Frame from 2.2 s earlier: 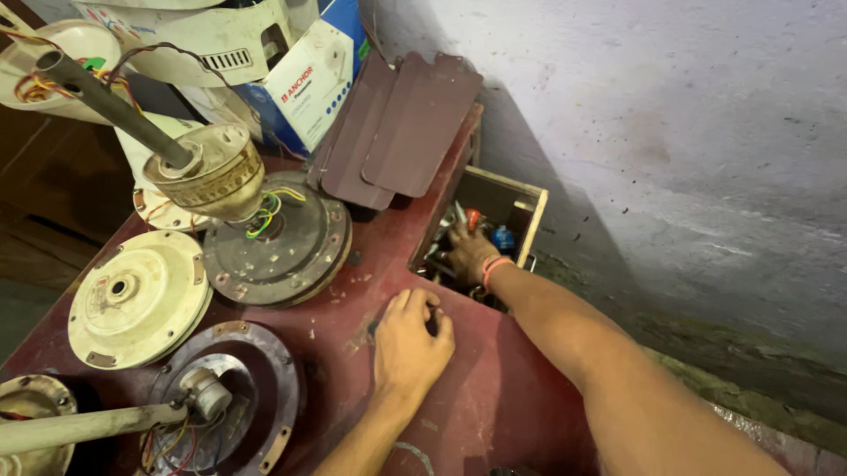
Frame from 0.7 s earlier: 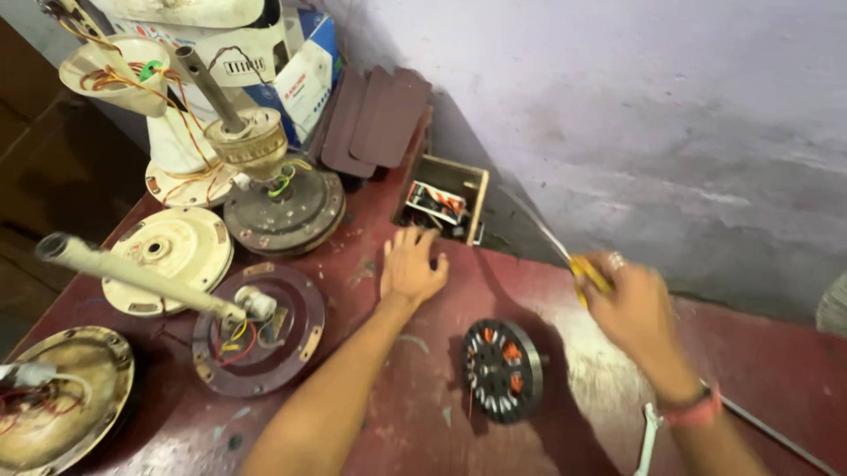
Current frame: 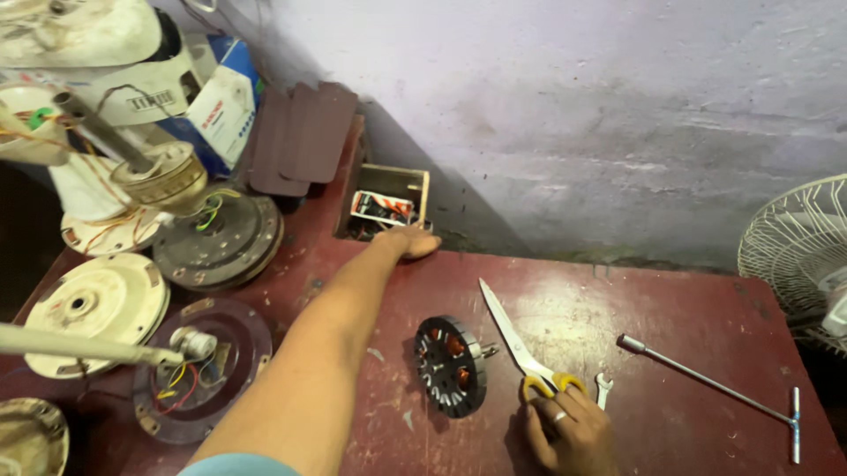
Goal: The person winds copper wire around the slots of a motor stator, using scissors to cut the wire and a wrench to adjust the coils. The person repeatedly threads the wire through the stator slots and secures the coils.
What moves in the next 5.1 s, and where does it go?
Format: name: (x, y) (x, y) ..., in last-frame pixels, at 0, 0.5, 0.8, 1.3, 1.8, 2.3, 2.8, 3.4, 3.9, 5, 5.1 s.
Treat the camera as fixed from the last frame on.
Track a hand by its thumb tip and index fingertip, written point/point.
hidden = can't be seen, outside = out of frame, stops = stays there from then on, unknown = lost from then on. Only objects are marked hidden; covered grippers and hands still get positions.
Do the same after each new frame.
yellow-handled scissors: (527, 362) (516, 359) (516, 358) (538, 360) (554, 353) (561, 284) (577, 314) (600, 355) (609, 398) (648, 459) (651, 470)
black motor stator with copper coils: (450, 366) (450, 366) (450, 366) (450, 366) (474, 363) (504, 309) (515, 317) (523, 359) (564, 400) (581, 459) (579, 453)
wooden tool drawer: (389, 205) (364, 204) (354, 202) (399, 234) stops
left hand: (434, 239)/(428, 237) (409, 246)/(391, 237) (406, 264)/(391, 260) (408, 231)/(402, 221) (447, 303)/(464, 283) (487, 244)/(480, 217) (485, 251)/(482, 219) (493, 266)/(497, 246) (525, 296)/(531, 286) (575, 336)/(567, 306) (578, 337)/(584, 313)
right hand: (531, 408)/(534, 402) (549, 408)/(553, 408) (551, 409)/(555, 409) (556, 397)/(565, 407) (561, 379)/(578, 355) (554, 322)/(568, 303) (627, 303)/(595, 269) (610, 342)/(583, 320) (610, 316)/(595, 306) (661, 440)/(618, 420) (669, 457)/(622, 435)

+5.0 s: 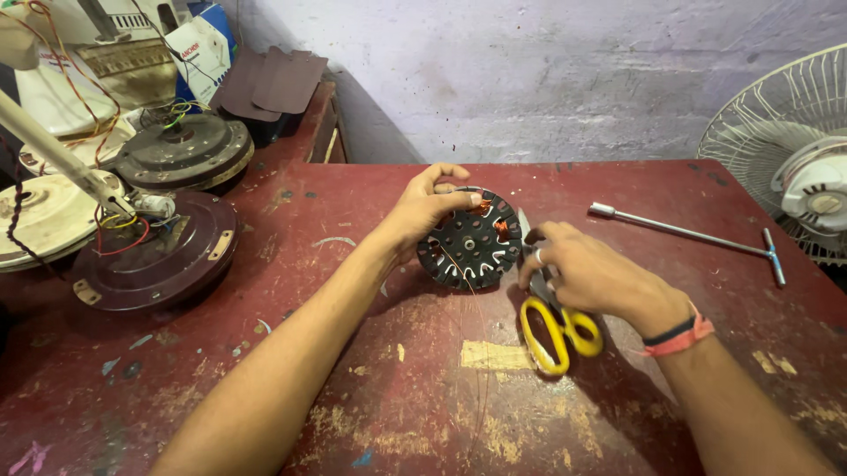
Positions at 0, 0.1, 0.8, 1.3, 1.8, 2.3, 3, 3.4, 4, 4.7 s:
yellow-handled scissors: (545, 296) (546, 298) (768, 199) (795, 235) (796, 246) (818, 250) (818, 314) (750, 413) outside outside
black motor stator with copper coils: (470, 241) (470, 241) (499, 258) (517, 279) (517, 287) (522, 287) (533, 296) (539, 295) (585, 311) (608, 310)
left hand: (472, 200)/(465, 183) (475, 201)/(479, 189) (509, 214)/(516, 202) (539, 245)/(549, 229) (538, 253)/(548, 234) (544, 253)/(555, 234) (557, 254)/(568, 238) (555, 242)/(561, 228) (549, 276)/(575, 228) (591, 302)/(587, 274)
right hand: (555, 284)/(523, 280) (560, 292)/(524, 285) (717, 197)/(680, 195) (750, 227)/(710, 242) (760, 239)/(717, 253) (751, 231)/(733, 235) (672, 271)/(696, 265) (630, 329)/(664, 327) (780, 343)/(787, 327) (743, 347)/(771, 336)

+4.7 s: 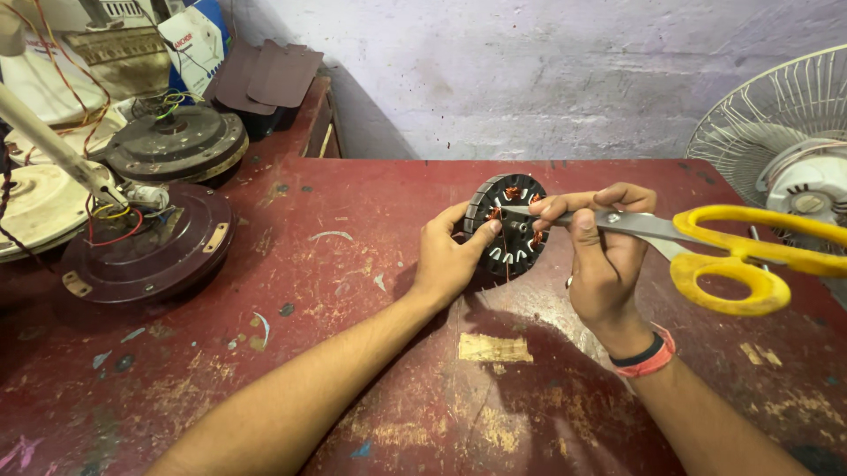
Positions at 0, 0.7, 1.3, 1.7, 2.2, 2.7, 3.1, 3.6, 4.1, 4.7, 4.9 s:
yellow-handled scissors: (655, 230) (650, 239) (622, 217) (630, 241) (655, 264) (607, 258) (581, 264) (552, 251) (603, 242) (631, 231) (632, 228)
black motor stator with copper coils: (508, 227) (497, 235) (498, 239) (496, 238) (482, 243) (484, 240) (480, 239) (477, 240) (495, 237) stops
left hand: (496, 224)/(492, 208) (477, 214)/(490, 203) (477, 215)/(492, 206) (483, 207)/(489, 215) (477, 203)/(479, 213) (478, 208)/(477, 207) (477, 208)/(475, 210) (475, 205)/(481, 201) (493, 225)/(492, 201) stops
right hand: (583, 208)/(599, 198) (570, 216)/(587, 209) (548, 201)/(564, 197) (551, 213)/(570, 215) (588, 228)/(600, 222) (543, 226)/(559, 222) (524, 223)/(536, 226) (505, 220)/(522, 220) (545, 219)/(561, 215) (565, 209)/(574, 209) (559, 208)/(572, 209)

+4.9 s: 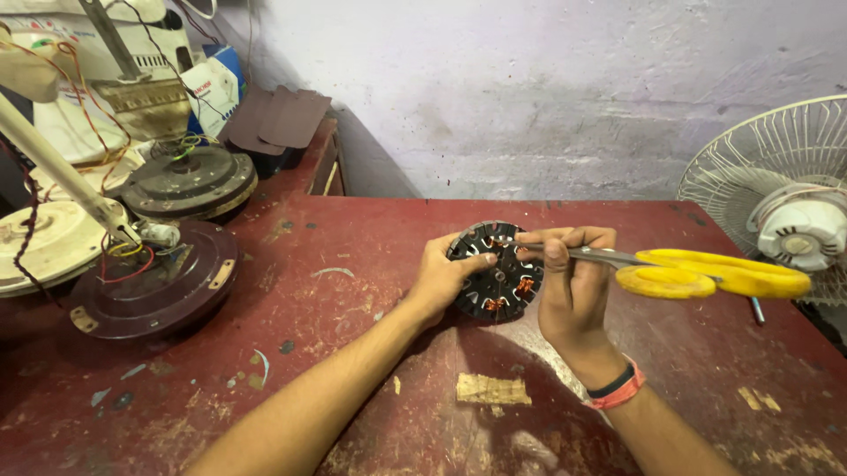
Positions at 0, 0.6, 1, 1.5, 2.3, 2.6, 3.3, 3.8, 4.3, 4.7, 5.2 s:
yellow-handled scissors: (619, 259) (613, 281) (590, 281) (566, 279) (594, 243) (578, 255) (574, 262) stops
thin copper wire strand: (496, 315) (496, 315) (496, 315) (496, 315) (496, 315) (496, 315) (496, 315) (485, 360) (460, 361) (490, 295) (527, 257)
left hand: (492, 260)/(493, 242) (481, 238)/(486, 243) (485, 240)/(488, 238) (485, 242)/(489, 238) (469, 242)/(465, 214) (469, 246)/(476, 218) (464, 259)/(490, 223) (457, 272)/(496, 248) (461, 270)/(495, 250) (465, 265)/(491, 245) (480, 248)/(484, 237)
right hand: (552, 241)/(565, 242) (549, 260)/(561, 256) (527, 262)/(541, 255) (511, 257)/(532, 252) (584, 261)/(592, 259) (575, 271)/(583, 266) (499, 304)/(492, 269) (491, 333)/(475, 329) (424, 467)/(413, 442) (493, 300)/(491, 289) (529, 250)/(534, 241)

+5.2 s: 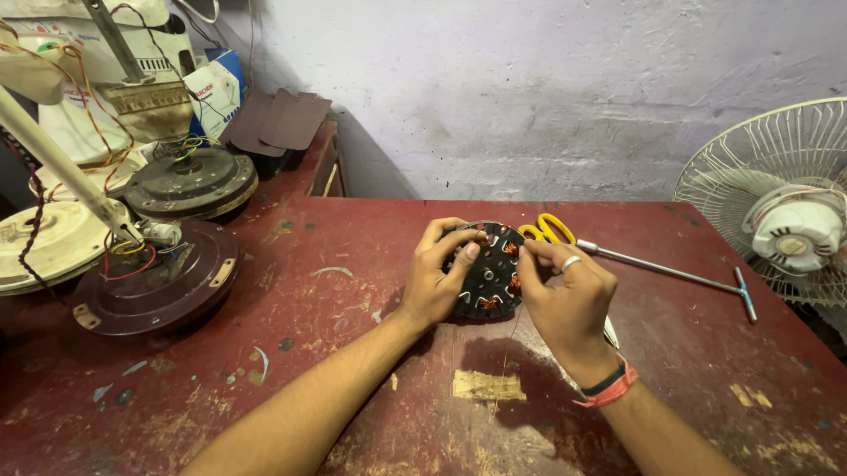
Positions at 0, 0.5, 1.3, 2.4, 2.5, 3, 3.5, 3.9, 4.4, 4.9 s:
thin copper wire strand: (519, 251) (517, 254) (513, 260) (489, 269) (486, 273) (506, 253) (502, 249) (497, 251) (492, 278) (478, 311)
left hand: (476, 246)/(481, 235) (477, 236)/(465, 220) (477, 234)/(476, 235) (483, 240)/(478, 220) (483, 239)/(478, 216) (478, 240)/(470, 226) (472, 240)/(479, 240) stops
right hand: (525, 248)/(529, 239) (520, 252)/(524, 248) (515, 264)/(520, 262) (492, 276)/(492, 262) (490, 282)/(490, 268) (508, 255)/(511, 248) (505, 252)/(507, 246) (500, 255)/(502, 247) (503, 279)/(490, 272) (484, 309)/(484, 294)

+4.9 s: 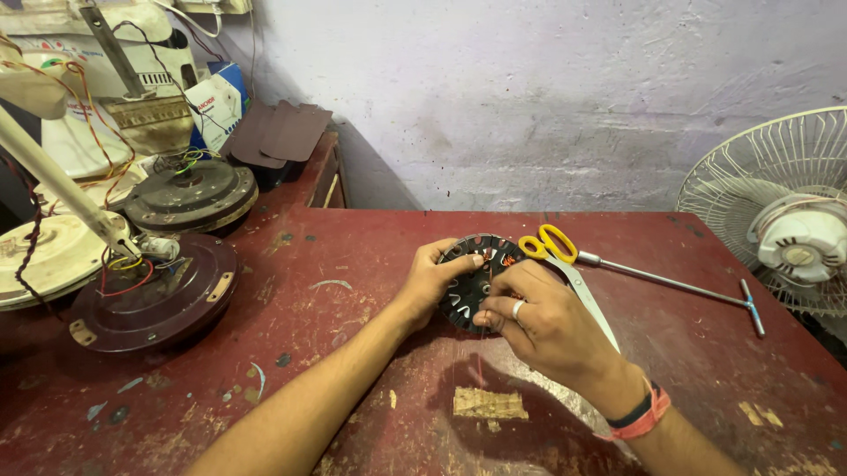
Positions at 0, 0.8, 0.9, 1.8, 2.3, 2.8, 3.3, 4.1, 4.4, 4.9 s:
thin copper wire strand: (479, 324) (465, 331) (467, 332) (493, 341) (493, 341) (474, 301) (464, 330) (530, 269) (542, 325) (538, 269)
left hand: (477, 258)/(482, 254) (479, 257)/(482, 255) (483, 258)/(485, 255) (487, 255)/(482, 261) (479, 251)/(487, 253) (484, 251)/(491, 254) (481, 253)/(475, 238) (490, 266)/(491, 253) (484, 261)/(468, 234) (479, 248)/(476, 246)
right hand: (485, 323)/(485, 307) outside outside (501, 261)/(514, 232) (509, 288)/(500, 262) (479, 351)/(465, 353) (430, 456)/(428, 464) (537, 271)/(542, 267) (547, 258)/(552, 258) (554, 266)/(555, 283)

